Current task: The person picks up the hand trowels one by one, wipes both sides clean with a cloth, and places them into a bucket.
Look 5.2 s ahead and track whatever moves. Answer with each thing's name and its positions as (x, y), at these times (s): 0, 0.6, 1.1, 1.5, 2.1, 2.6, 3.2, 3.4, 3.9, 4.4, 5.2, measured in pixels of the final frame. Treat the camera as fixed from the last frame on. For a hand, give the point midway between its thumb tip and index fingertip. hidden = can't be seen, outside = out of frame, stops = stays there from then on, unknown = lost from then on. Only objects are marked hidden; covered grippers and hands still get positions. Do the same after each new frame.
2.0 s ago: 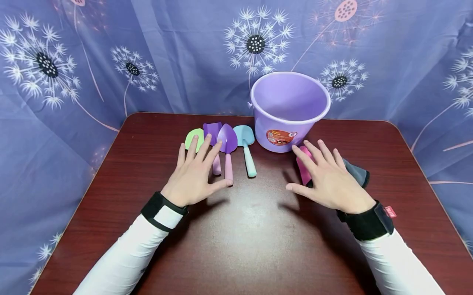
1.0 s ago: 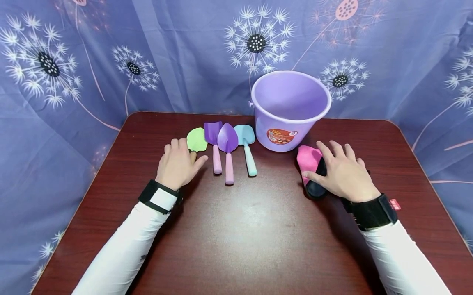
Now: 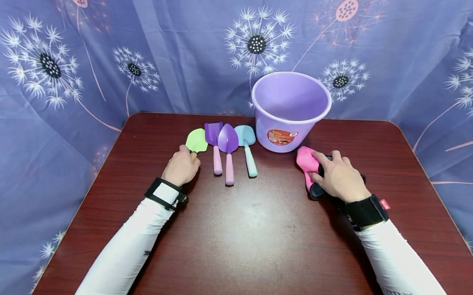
green trowel with wooden handle: (195, 147) (193, 148) (188, 146) (182, 140) (190, 132) (207, 131) (245, 132) (252, 135) (255, 141) (258, 141) (255, 139)
pink and dark gray cloth: (322, 172) (320, 172) (319, 172) (317, 173) (311, 171) (307, 163) (291, 156) (287, 157) (282, 156) (290, 149) (304, 138)
left hand: (193, 157) (191, 158) (186, 155) (179, 152) (185, 145) (201, 142) (233, 145) (240, 149) (245, 154) (246, 156) (243, 153)
right hand: (315, 163) (315, 163) (322, 165) (317, 166) (311, 158) (307, 149) (287, 145) (282, 147) (277, 149) (286, 141) (304, 129)

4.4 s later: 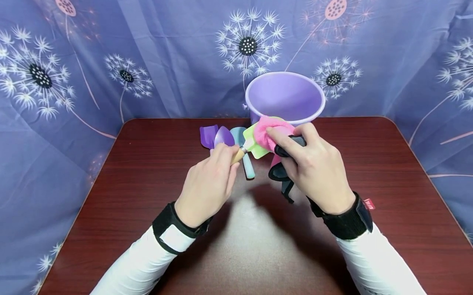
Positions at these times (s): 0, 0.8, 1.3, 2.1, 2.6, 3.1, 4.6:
green trowel with wooden handle: (250, 143) (247, 141) (247, 142) (247, 142) (244, 139) stops
pink and dark gray cloth: (282, 150) (295, 139) (282, 147) (272, 159) (283, 149) (293, 140) (267, 162)
left hand: (240, 158) (237, 155) (237, 156) (237, 155) (233, 153) stops
right hand: (279, 141) (297, 129) (281, 140) (269, 156) (279, 143) (292, 134) (264, 160)

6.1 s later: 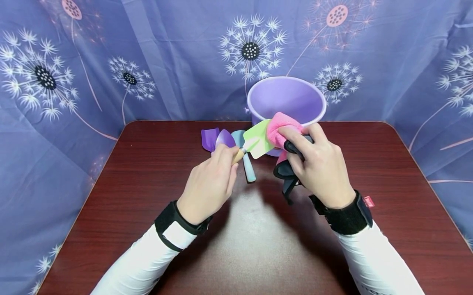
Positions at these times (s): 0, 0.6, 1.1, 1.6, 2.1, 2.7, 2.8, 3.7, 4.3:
green trowel with wooden handle: (250, 145) (251, 148) (251, 148) (252, 147) (248, 144) (247, 144) (246, 143) (240, 137) (233, 134)
pink and dark gray cloth: (288, 146) (278, 155) (270, 161) (281, 152) (291, 145) (278, 154) (277, 156) (275, 163) (297, 152)
left hand: (239, 158) (242, 160) (241, 162) (242, 160) (238, 157) (238, 157) (238, 156) (231, 151) (226, 147)
right hand: (290, 139) (274, 149) (270, 156) (280, 145) (291, 137) (276, 148) (274, 150) (273, 158) (296, 143)

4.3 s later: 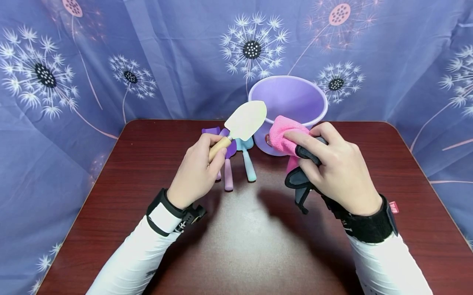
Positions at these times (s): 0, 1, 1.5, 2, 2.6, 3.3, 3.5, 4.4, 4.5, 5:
green trowel with wooden handle: (234, 134) (243, 142) (249, 149) (250, 152) (249, 150) stops
pink and dark gray cloth: (299, 152) (287, 160) (275, 166) (282, 157) (295, 146) (282, 156) (277, 160) (280, 157) (286, 152) (294, 144)
left hand: (227, 146) (234, 154) (237, 162) (241, 165) (238, 161) stops
right hand: (297, 143) (286, 154) (275, 161) (281, 151) (296, 137) (281, 149) (276, 155) (281, 151) (286, 145) (297, 137)

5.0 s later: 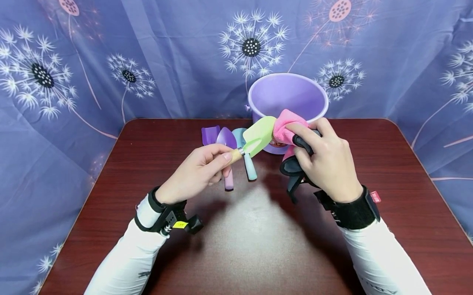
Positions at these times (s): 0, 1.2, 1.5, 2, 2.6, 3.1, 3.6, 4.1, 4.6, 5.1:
pink and dark gray cloth: (295, 143) (275, 163) (270, 169) (273, 168) (286, 155) (294, 145) (288, 150) (279, 158) (273, 166) (277, 163)
right hand: (298, 136) (273, 159) (266, 165) (271, 162) (285, 145) (295, 138) (287, 142) (278, 154) (272, 163) (276, 157)

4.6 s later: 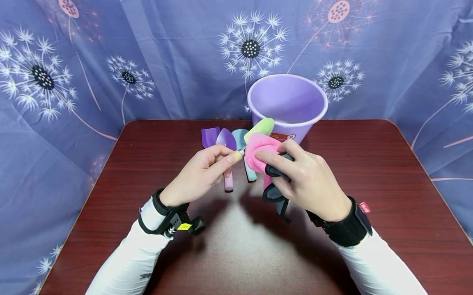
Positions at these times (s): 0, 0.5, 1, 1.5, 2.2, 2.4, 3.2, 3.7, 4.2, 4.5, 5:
green trowel with wooden handle: (248, 147) (249, 148) (250, 150) (250, 149) (248, 146) (248, 146) (244, 139) (237, 122) (244, 101) (252, 97) (262, 94)
pink and dark gray cloth: (272, 167) (276, 164) (288, 150) (290, 147) (277, 160) (274, 164) (279, 170) (281, 170) (285, 172) (285, 174) (280, 178)
left hand: (240, 162) (241, 163) (242, 163) (242, 164) (241, 162) (241, 162) (236, 154) (231, 135) (236, 112) (242, 104) (257, 96)
right hand: (272, 164) (276, 158) (289, 142) (293, 140) (275, 155) (273, 160) (276, 165) (279, 164) (283, 166) (282, 168) (276, 173)

